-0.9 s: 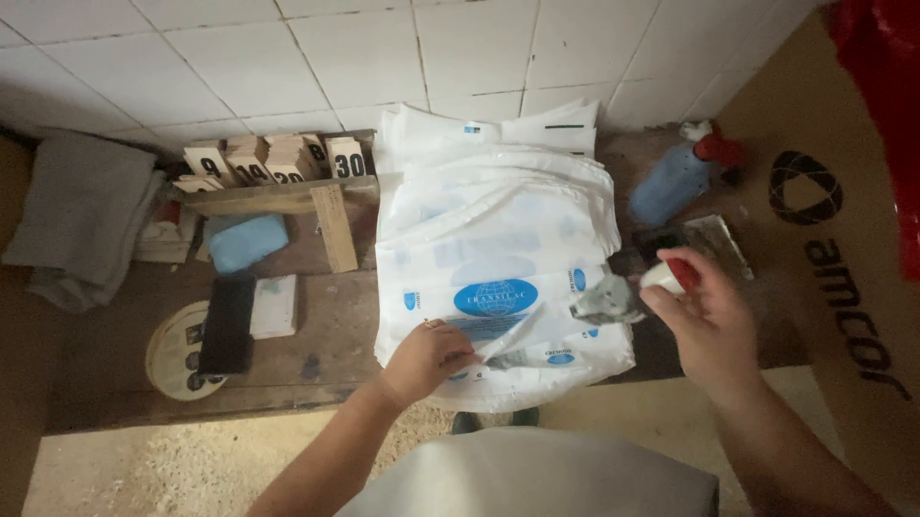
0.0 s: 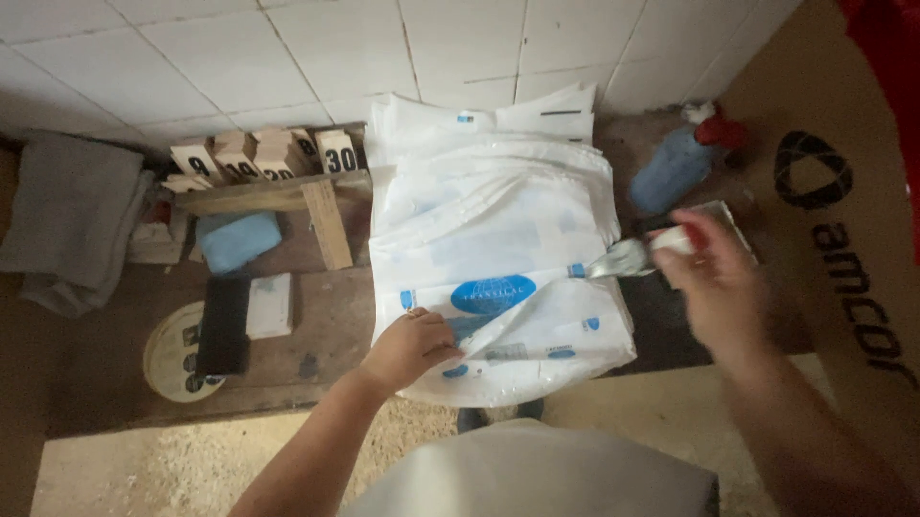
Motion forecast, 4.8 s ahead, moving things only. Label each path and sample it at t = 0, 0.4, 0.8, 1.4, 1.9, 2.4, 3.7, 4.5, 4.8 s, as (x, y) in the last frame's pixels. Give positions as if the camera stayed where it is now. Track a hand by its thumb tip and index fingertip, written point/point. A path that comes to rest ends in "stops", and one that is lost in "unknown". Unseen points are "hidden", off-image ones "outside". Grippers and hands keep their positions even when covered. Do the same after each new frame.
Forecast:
hand stamp with red and white handle: (647, 251) (684, 217) (680, 215) (543, 324) (625, 292) (567, 301) (655, 266) (679, 213) (681, 211)
white plastic bag with blue logo: (503, 304) (493, 213) hidden hidden hidden hidden hidden hidden hidden
white plastic bag with blue logo: hidden (499, 302) (499, 302) (499, 302) (496, 300) (482, 235) hidden hidden hidden
white plastic bag with blue logo: hidden hidden hidden hidden (504, 361) (494, 314) (457, 262) hidden hidden
white plastic bag with blue logo: hidden hidden hidden hidden hidden hidden (500, 318) (516, 288) (470, 256)
left hand: (459, 352)/(446, 354) (413, 226)/(386, 194) (463, 361)/(469, 346) (460, 378)/(468, 350) (450, 332)/(457, 328) (464, 373)/(468, 354) (483, 409)/(492, 378) (458, 317)/(459, 312) (471, 319)/(478, 292)
right hand: (662, 256)/(672, 217) (687, 220)/(698, 191) (679, 221)/(690, 196) (544, 334)/(542, 301) (635, 306)/(652, 259) (563, 308)/(571, 272) (658, 275)/(695, 224) (681, 220)/(693, 192) (685, 220)/(697, 193)

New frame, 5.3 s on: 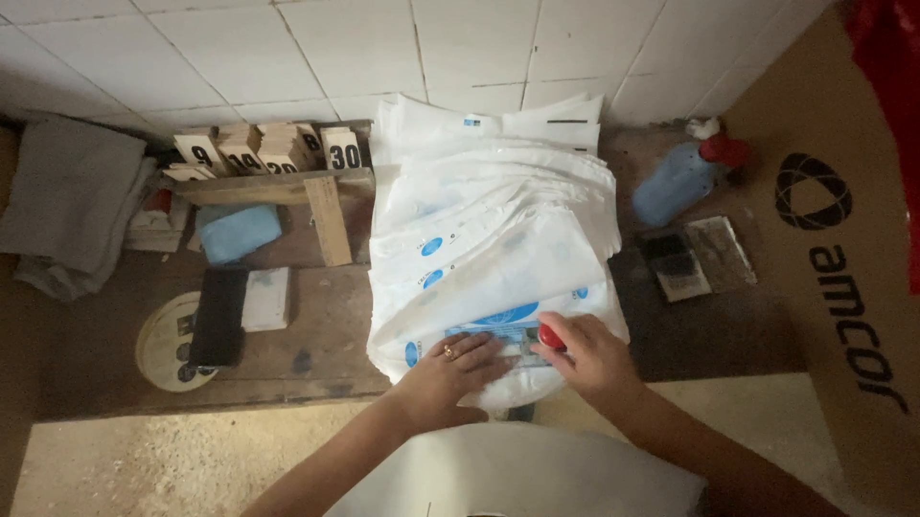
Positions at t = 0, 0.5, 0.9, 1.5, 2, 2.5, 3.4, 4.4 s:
hand stamp with red and white handle: (543, 337) (667, 304) (539, 336) (649, 281) (685, 228) (693, 223) (605, 304) (582, 322)
white plastic bag with blue logo: (503, 316) (491, 334) (485, 263) hidden hidden hidden hidden hidden
white plastic bag with blue logo: hidden hidden (487, 337) (502, 332) (507, 278) (510, 261) hidden hidden
white plastic bag with blue logo: hidden hidden hidden hidden (495, 332) (495, 332) (486, 311) hidden
left hand: (483, 420)/(510, 363) (463, 370)/(473, 362) (434, 258)/(427, 232) (445, 363)/(451, 358) (446, 291)/(443, 284) (458, 285)/(427, 227) (444, 337)/(454, 333) (437, 296)/(448, 293)
right hand: (538, 353)/(545, 318) (680, 306)/(694, 272) (537, 350)/(546, 314) (652, 281)/(671, 250) (686, 238)/(702, 211) (694, 233)/(713, 204) (611, 314)/(630, 272) (582, 339)/(596, 297)

